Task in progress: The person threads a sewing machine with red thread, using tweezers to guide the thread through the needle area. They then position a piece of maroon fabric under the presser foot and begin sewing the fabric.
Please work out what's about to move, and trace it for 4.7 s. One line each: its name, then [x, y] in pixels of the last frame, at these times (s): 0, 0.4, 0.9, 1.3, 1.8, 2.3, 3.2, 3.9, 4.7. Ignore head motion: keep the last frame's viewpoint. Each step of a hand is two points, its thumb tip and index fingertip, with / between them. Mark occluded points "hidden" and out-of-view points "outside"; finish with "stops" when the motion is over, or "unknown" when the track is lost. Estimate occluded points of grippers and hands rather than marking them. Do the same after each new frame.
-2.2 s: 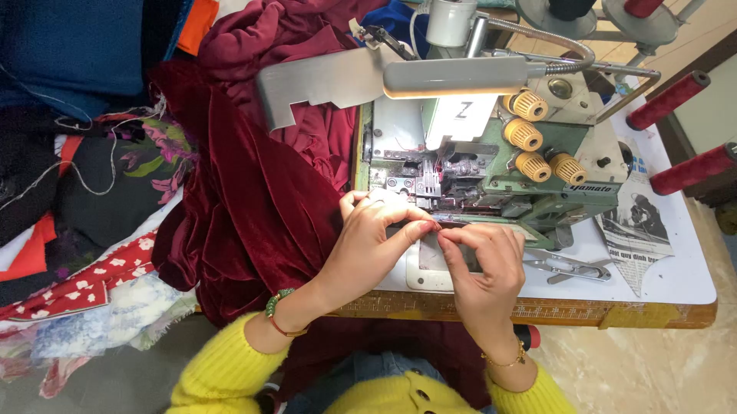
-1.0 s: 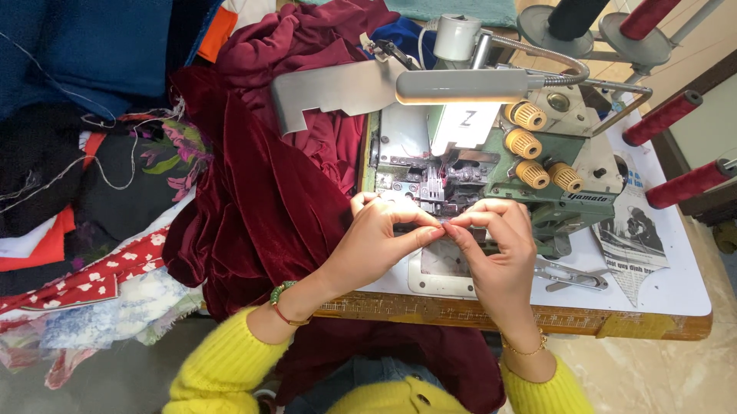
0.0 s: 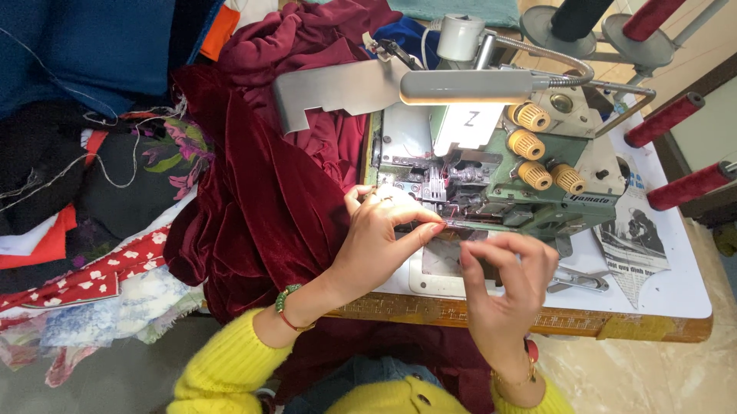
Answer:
right hand: [468, 250]/[469, 245] [459, 246]/[455, 233] [456, 240]/[456, 227] [462, 236]/[462, 230] [455, 231]/[457, 226] [449, 226]/[453, 224] [456, 235]/[458, 225] [455, 231]/[457, 227] [453, 234]/[454, 232]

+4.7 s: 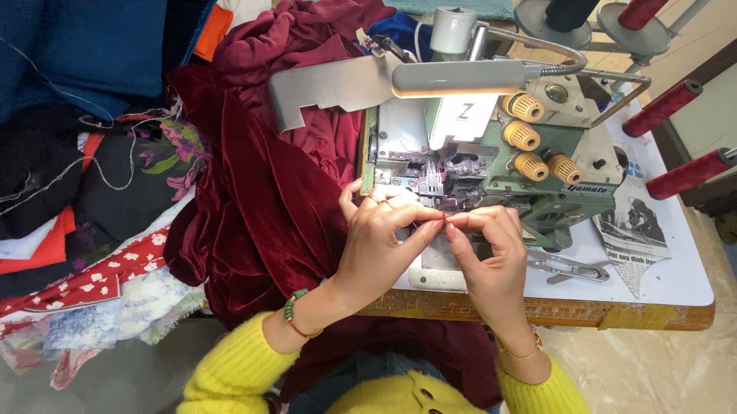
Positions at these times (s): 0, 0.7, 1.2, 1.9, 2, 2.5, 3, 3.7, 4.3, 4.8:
red thread: [446, 219] [447, 220] [443, 218] [453, 220] [457, 221] [463, 228] [466, 229] [462, 235] [471, 239] [397, 232]
left hand: [439, 222]/[441, 218] [439, 223]/[439, 222] [438, 220]/[441, 219] [440, 223]/[443, 214] [451, 233]/[450, 206] [439, 232]/[440, 232] [462, 250]/[460, 217] [450, 238]/[451, 233] [457, 243]/[453, 246] [384, 197]/[397, 198]
right hand: [449, 227]/[451, 225] [451, 227]/[454, 225] [450, 226]/[451, 220] [462, 224]/[464, 223] [461, 224]/[464, 222] [486, 222]/[485, 223] [482, 228]/[482, 228] [475, 236]/[469, 222] [503, 239]/[487, 251] [399, 269]/[418, 245]

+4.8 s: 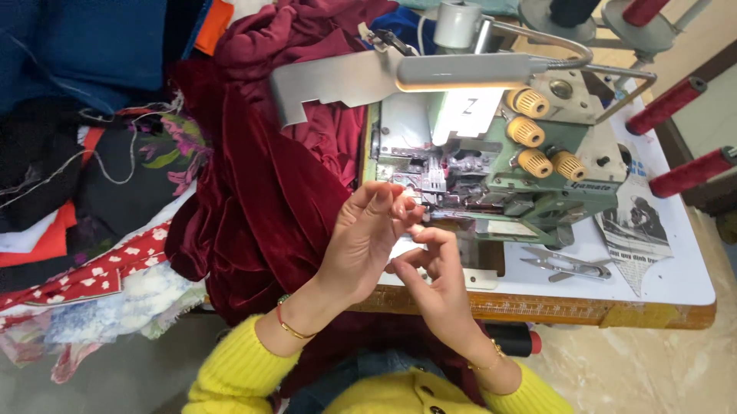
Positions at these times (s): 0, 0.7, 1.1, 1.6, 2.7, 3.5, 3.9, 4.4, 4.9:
metal thread snips: [571, 266] [571, 266] [571, 266] [571, 266] [571, 266] [593, 254] [590, 251] [621, 229] [602, 216]
red thread: [397, 228] [350, 179] [347, 208] [340, 211] [331, 154] hidden hidden hidden hidden
left hand: [384, 193]/[397, 194] [305, 161]/[316, 160] [314, 169]/[325, 170] [303, 173]/[279, 141] [303, 137]/[306, 141] [372, 103]/[380, 99] [373, 102]/[382, 97] [381, 106]/[385, 108] [385, 109]/[389, 112]
right hand: [398, 265]/[417, 241] [411, 254]/[408, 254] [368, 254]/[380, 240] [369, 244]/[375, 238] [600, 260]/[613, 251] [618, 274]/[623, 258] [606, 269]/[602, 270] [637, 261]/[650, 247] [588, 273]/[582, 262]

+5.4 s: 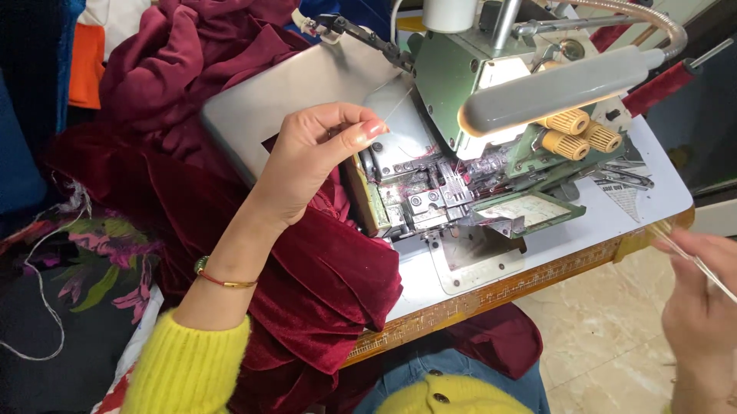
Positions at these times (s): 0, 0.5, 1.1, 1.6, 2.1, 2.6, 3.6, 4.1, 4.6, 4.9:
metal tweezers: [696, 262] hidden hidden hidden [676, 165] [504, 237] [498, 232] [506, 229] [503, 217] [512, 205]
red thread: [397, 155] [407, 187] [408, 200] [405, 201] [403, 202] [413, 185] [412, 185] [413, 181] [413, 173] [418, 174]
sewing machine handwheel: hidden [621, 104] [623, 107] [626, 125] hidden hidden hidden hidden hidden hidden
left hand: [375, 130]/[384, 130] [398, 186]/[388, 196] [399, 205]/[397, 214] [399, 218]/[405, 212] [397, 221]/[390, 230] [397, 219]/[392, 229] [401, 225]/[406, 222] [400, 236]/[404, 233] [397, 242]/[399, 239] [388, 260]/[395, 257]
right hand: [681, 250]/[678, 233] [602, 105]/[608, 94] [616, 84]/[603, 96] [605, 122]/[607, 118] outside/[694, 158] [490, 239]/[493, 227] [480, 220]/[490, 224] [485, 220]/[494, 223] [479, 211]/[491, 215] [496, 200]/[504, 205]

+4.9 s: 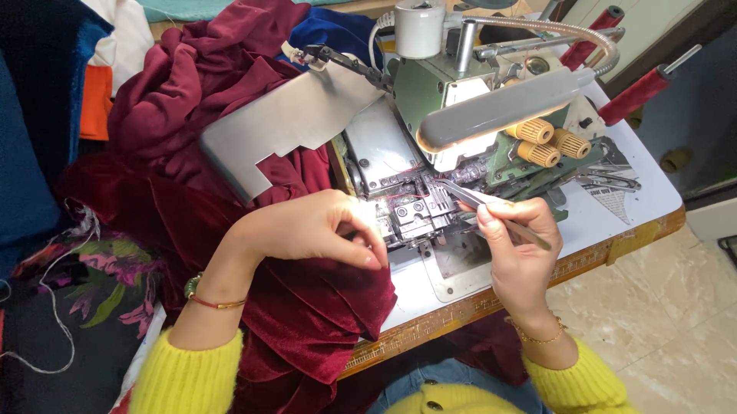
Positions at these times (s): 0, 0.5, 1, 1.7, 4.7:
metal tweezers: [495, 215] [498, 215] [501, 220] [548, 246] [563, 223]
red thread: [401, 189] [414, 183] [439, 182] [436, 186] [411, 158]
left hand: [375, 272]/[383, 269] [408, 199]/[397, 187] [444, 185]/[438, 183] [433, 184]/[414, 182] [403, 176]/[394, 161]
right hand: [478, 211]/[486, 215] [491, 213]/[500, 214] [484, 215]/[494, 213] [541, 248]/[565, 248] [576, 239]/[562, 220]

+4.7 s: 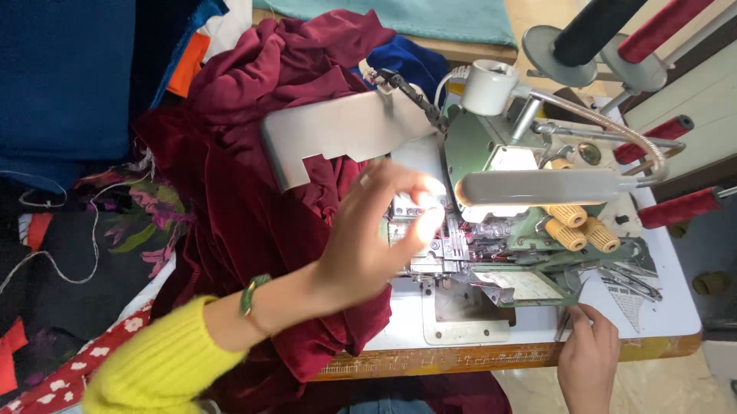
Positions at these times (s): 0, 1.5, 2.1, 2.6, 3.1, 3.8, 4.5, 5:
metal thread snips: [630, 283] hidden hidden hidden hidden [633, 292] [653, 299] [549, 326]
red thread: [444, 209] [466, 230] [466, 235] [462, 233] stops
left hand: [431, 223]/[429, 207] [453, 232]/[457, 226] [457, 238]/[459, 229] [454, 236]/[453, 222] [461, 236]/[453, 231] [452, 230]/[448, 231] [454, 225]/[450, 228] [459, 224]/[450, 230]
right hand: [579, 332]/[571, 309] [623, 232]/[622, 226] [611, 235]/[613, 216] [614, 235]/[617, 216] [627, 266]/[637, 249] [624, 289]/[633, 275] [674, 295]/[667, 291] [552, 338]/[547, 304]

